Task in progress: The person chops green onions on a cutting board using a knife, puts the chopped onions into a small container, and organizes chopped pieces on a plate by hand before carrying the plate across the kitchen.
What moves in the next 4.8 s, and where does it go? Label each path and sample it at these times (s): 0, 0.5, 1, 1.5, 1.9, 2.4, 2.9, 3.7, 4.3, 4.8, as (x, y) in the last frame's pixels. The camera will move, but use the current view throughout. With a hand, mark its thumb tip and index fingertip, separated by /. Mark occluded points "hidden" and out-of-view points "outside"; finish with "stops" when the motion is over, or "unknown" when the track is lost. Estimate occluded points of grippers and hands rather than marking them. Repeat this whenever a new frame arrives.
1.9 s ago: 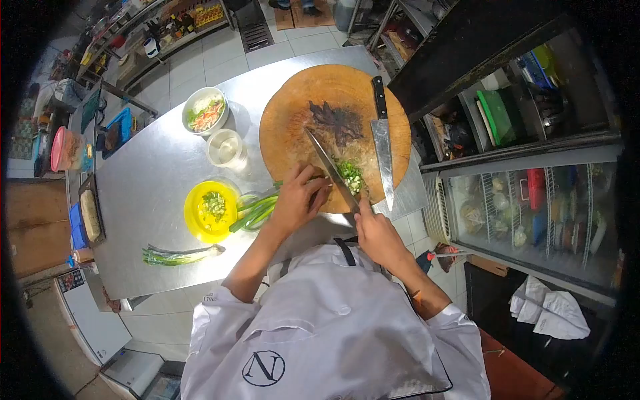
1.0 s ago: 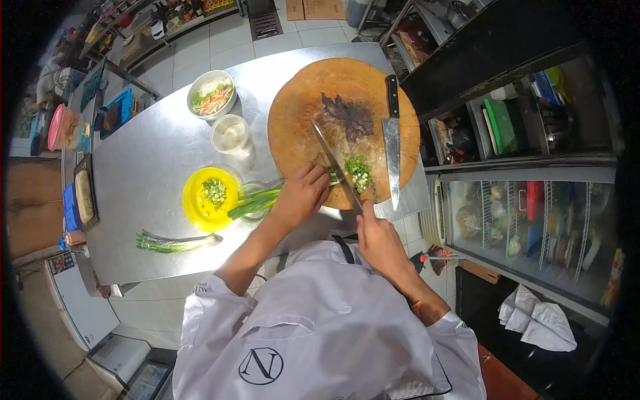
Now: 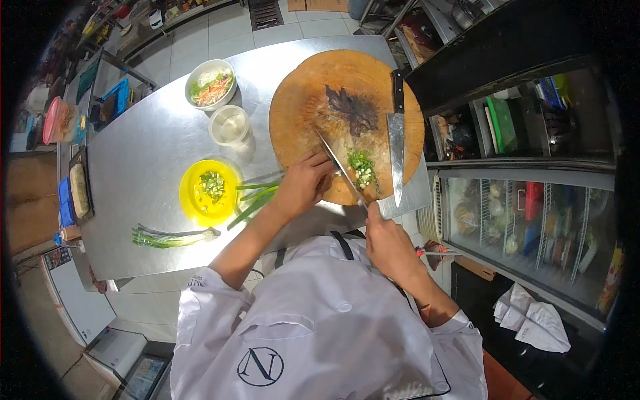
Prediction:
chef's knife with narrow blade: (343, 171) (341, 167) (334, 161) (332, 161) (347, 161) (353, 171) (346, 163) (344, 169) stops
right hand: (372, 230)/(375, 211) (373, 221)/(370, 196) (364, 216)/(364, 201) (354, 215)/(358, 203) (369, 207)/(375, 200) (380, 229)/(381, 206) (373, 221)/(374, 203) (366, 224)/(373, 207) (364, 225)/(374, 221) (362, 220)/(373, 216)

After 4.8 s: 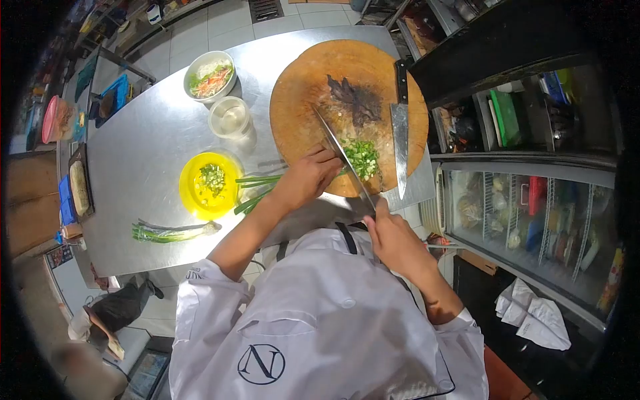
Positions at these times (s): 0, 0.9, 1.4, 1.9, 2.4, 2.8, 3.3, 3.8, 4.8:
chef's knife with narrow blade: (346, 163) (342, 161) (335, 157) (333, 154) (332, 154) (332, 155) (337, 165) (332, 162) (331, 165)
left hand: (336, 171)/(340, 165) (331, 171)/(337, 163) (330, 172)/(332, 167) (328, 174)/(331, 167) (327, 193)/(334, 169) (323, 182)/(335, 171) (323, 169)/(324, 161) stops
right hand: (366, 212)/(376, 209) (362, 212)/(372, 207) (357, 210)/(366, 206) (352, 206)/(362, 198) (353, 206)/(363, 197) (353, 205)/(364, 197) (367, 217)/(377, 208) (361, 215)/(371, 209) (362, 214)/(373, 202)

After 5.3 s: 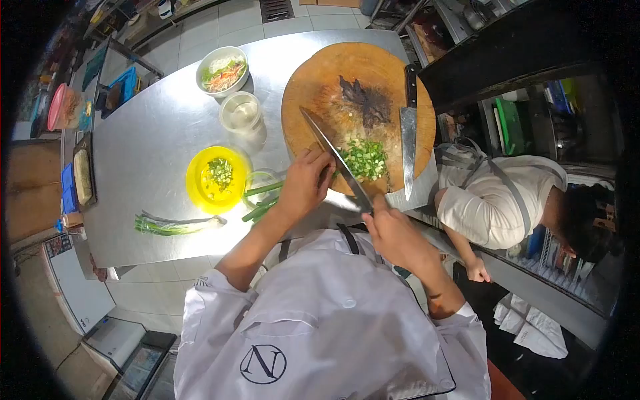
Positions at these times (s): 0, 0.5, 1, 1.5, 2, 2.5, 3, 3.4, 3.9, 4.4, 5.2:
chef's knife with narrow blade: (338, 162) (331, 153) (356, 150) (353, 162) (343, 152) (353, 168) (347, 160) (343, 158) (346, 158) (353, 167) (350, 163)
bunch of long green onions: (283, 190) (286, 191) (297, 178) stops
left hand: (329, 168)/(330, 162) (329, 182)/(334, 170) (341, 174)/(350, 160) (343, 168)/(344, 163) (342, 174)/(343, 169) (342, 175)/(346, 167) (342, 173)/(345, 166) (340, 179)/(346, 168) (332, 184)/(343, 167) (344, 174)/(347, 166) (345, 173)/(346, 167)
right hand: (367, 213)/(377, 207) (355, 205)/(365, 195) (376, 199)/(386, 186) (381, 213)/(391, 207) (372, 207)/(380, 200) (377, 217)/(386, 211) (370, 209)/(379, 204) (364, 210)/(373, 202) (373, 207)/(383, 197) (380, 219)/(391, 212) (378, 212)/(388, 205)

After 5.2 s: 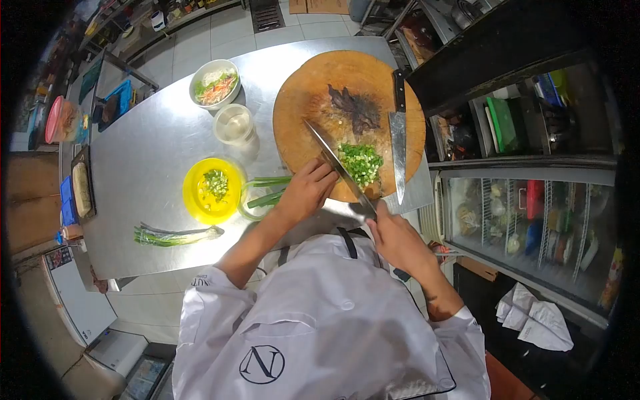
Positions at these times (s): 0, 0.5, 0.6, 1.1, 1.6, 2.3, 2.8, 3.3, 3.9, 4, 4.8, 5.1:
chef's knife with narrow blade: (341, 170) (337, 168) (336, 167) (335, 169) (341, 179) (328, 167) (330, 167) (334, 178) (347, 163) (348, 162) (339, 172) (335, 173)
right hand: (370, 217)/(380, 209) (363, 218)/(372, 210) (362, 217)/(371, 208) (362, 218)/(371, 205) (371, 228)/(383, 223) (357, 217)/(367, 211) (360, 215)/(370, 208) (365, 227)/(375, 219) (371, 208)/(381, 198) (373, 206)/(383, 197) (365, 218)/(374, 208) (362, 222)/(371, 211)

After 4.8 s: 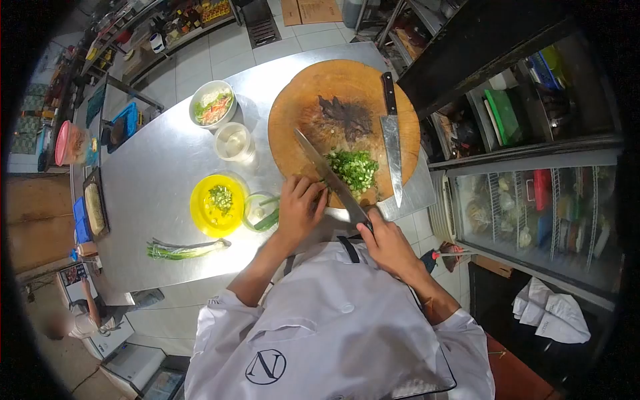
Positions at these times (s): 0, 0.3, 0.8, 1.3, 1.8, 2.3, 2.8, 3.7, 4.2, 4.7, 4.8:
chef's knife with narrow blade: (333, 180) (330, 181) (330, 182) (329, 180) (344, 177) (344, 183) (345, 182) (349, 177) (355, 173) stops
bunch of long green onions: (288, 204) (289, 204) (292, 201) (290, 203) (295, 204) (297, 209) (295, 222) (293, 228) (290, 213) (291, 198) (292, 193)
left hand: (324, 191)/(323, 184) (318, 189)/(318, 183) (282, 188)/(281, 181) (309, 185)/(308, 175) (312, 190)/(314, 179) (316, 191)/(318, 179) (325, 195)/(314, 190) (321, 234)/(314, 215) (325, 207)/(312, 196) (323, 187)/(309, 180) (323, 181)/(310, 171)
right hand: (361, 223)/(370, 213) (358, 227)/(368, 216) (356, 228)/(366, 216) (355, 227)/(364, 218) (364, 226)/(373, 220) (363, 228)/(372, 224) (363, 229)/(370, 224) (368, 227)/(375, 222) (374, 228)/(381, 224) stops

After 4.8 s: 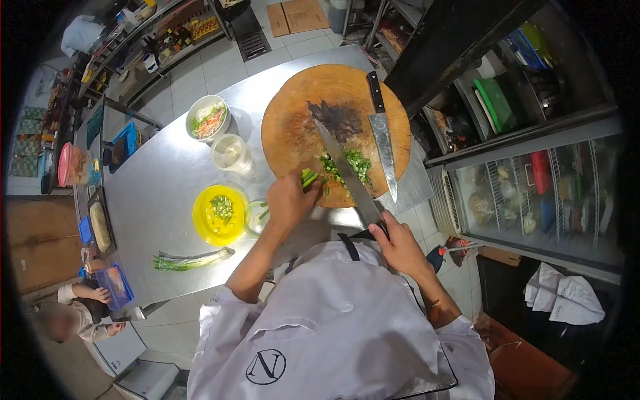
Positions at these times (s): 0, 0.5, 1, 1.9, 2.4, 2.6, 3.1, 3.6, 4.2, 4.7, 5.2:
chef's knife with narrow blade: (348, 175) (348, 176) (340, 183) (334, 192) (331, 192) (327, 188) (326, 188) (328, 191) (324, 190) stops
left hand: (317, 182)/(304, 173) (325, 185)/(316, 174) (317, 191)/(307, 184) (319, 189)/(312, 184) (320, 199)/(315, 187) (316, 202)/(314, 188) (313, 206)/(315, 190) (314, 208)/(315, 194) (312, 206)/(313, 194) stops
right hand: (373, 224)/(381, 219) (371, 225)/(381, 221) (366, 229)/(375, 222) (361, 236)/(372, 229) (363, 236)/(375, 231) (359, 232)/(369, 225) (361, 231)/(372, 221) (363, 235)/(372, 221) (361, 231)/(370, 222) (357, 231)/(366, 219) (355, 226)/(365, 215)

